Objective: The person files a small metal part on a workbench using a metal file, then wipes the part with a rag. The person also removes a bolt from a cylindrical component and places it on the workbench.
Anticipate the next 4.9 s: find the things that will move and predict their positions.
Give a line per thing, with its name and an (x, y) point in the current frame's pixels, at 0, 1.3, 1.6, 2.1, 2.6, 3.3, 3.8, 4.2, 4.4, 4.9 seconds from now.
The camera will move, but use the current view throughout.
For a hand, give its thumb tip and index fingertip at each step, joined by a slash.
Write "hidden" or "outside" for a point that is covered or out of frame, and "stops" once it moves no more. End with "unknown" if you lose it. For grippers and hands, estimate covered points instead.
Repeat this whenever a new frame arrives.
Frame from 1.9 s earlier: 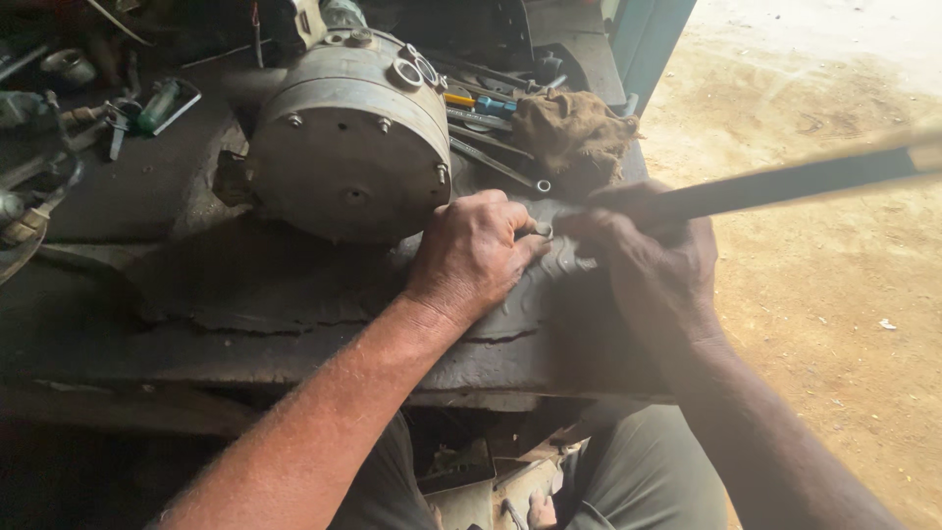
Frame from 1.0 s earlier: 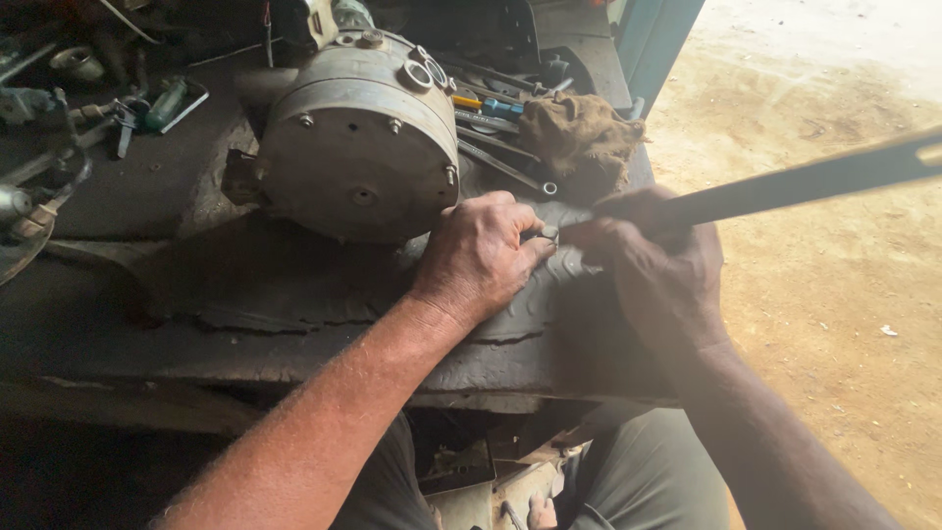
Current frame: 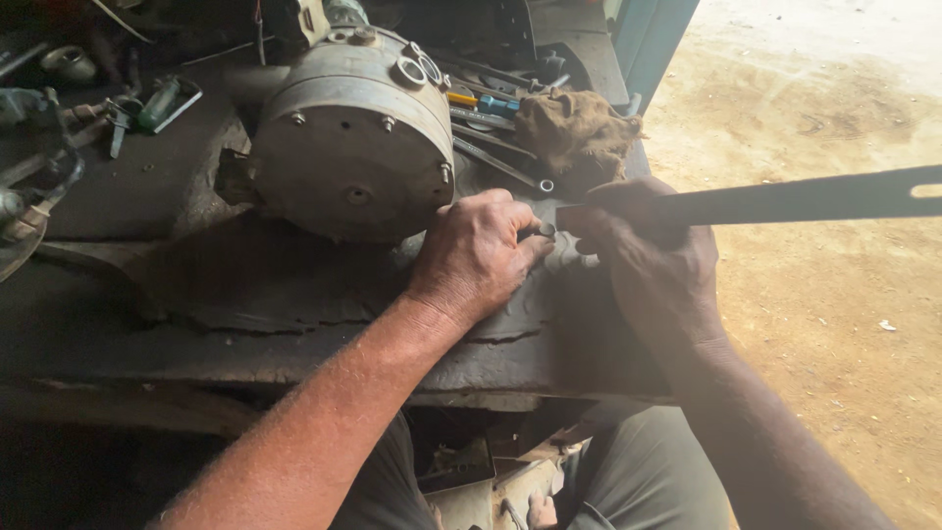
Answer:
long flat metal file blade: (765, 203) (767, 207) (768, 207) (709, 277) (672, 300) (579, 243) (568, 242) (568, 242) (568, 237) (566, 234)
right hand: (597, 213)/(592, 204) (588, 217)/(585, 203) (586, 212)/(581, 204) (664, 241)/(649, 187) (718, 308)/(695, 219) (602, 286)/(594, 243) (602, 286)/(586, 244) (606, 282)/(583, 240) (609, 274)/(579, 238) (608, 266)/(574, 233)

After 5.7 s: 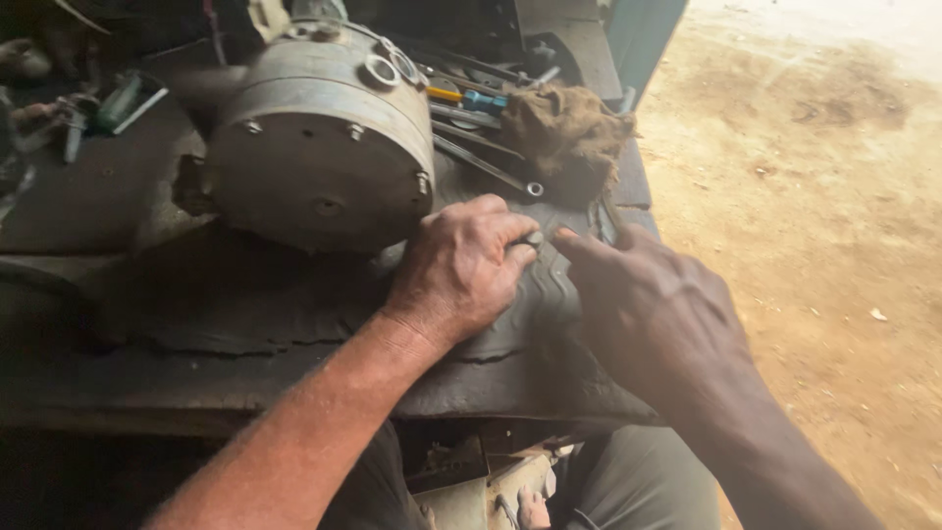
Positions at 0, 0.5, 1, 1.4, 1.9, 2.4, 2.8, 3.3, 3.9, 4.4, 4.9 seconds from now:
long flat metal file blade: (549, 238) (550, 234) (550, 241) (552, 237) (554, 243) (553, 241) (540, 234) (656, 287) (829, 366) (742, 337) (739, 340)
right hand: (595, 288)/(567, 244) (595, 288)/(570, 240) (583, 302)/(567, 246) (586, 297)/(569, 242) (586, 298)/(565, 240) (581, 293)/(558, 232) (575, 290)/(558, 235) (611, 293)/(583, 244) (658, 251)/(608, 235) (595, 262)/(583, 245) (580, 257)/(572, 245)

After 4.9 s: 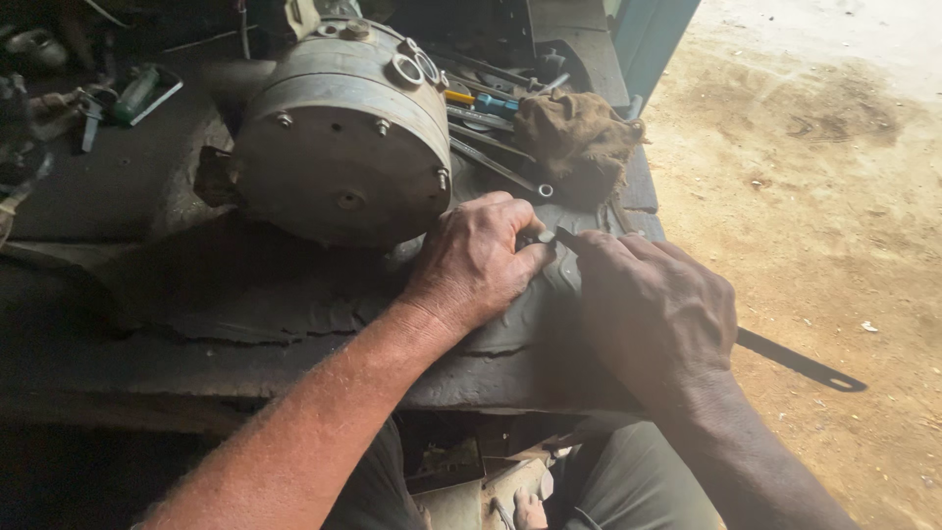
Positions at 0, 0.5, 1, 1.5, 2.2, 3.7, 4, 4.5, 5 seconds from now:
long flat metal file blade: (740, 337) (730, 319) (744, 336) (731, 327) (744, 340) (752, 358) (743, 344) (743, 347) (746, 355)
right hand: (586, 255)/(578, 244) (586, 260)/(580, 249) (586, 258)/(584, 256) (583, 260)/(586, 248) (598, 265)/(589, 257) (607, 255)/(614, 213) (597, 256)/(580, 231) (594, 258)/(575, 237) (592, 265)/(575, 239)

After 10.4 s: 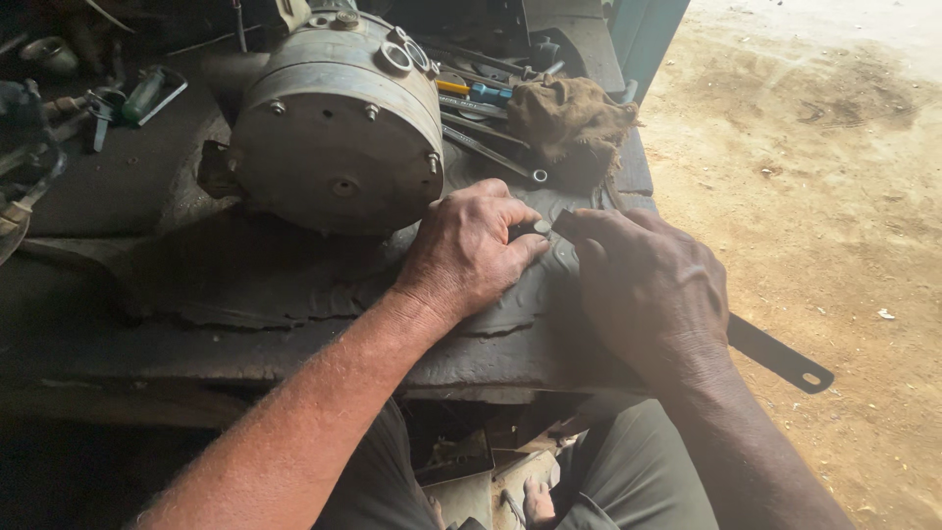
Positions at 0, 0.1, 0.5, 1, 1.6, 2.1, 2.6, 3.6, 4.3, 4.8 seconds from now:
right hand: (585, 246)/(570, 225) (581, 245)/(566, 226) (580, 245)/(563, 227) (586, 240)/(571, 221) (580, 250)/(564, 230) (587, 238)/(569, 219) (581, 249)/(569, 227) (577, 244)/(566, 224) (579, 249)/(558, 220) (569, 248)/(551, 222)

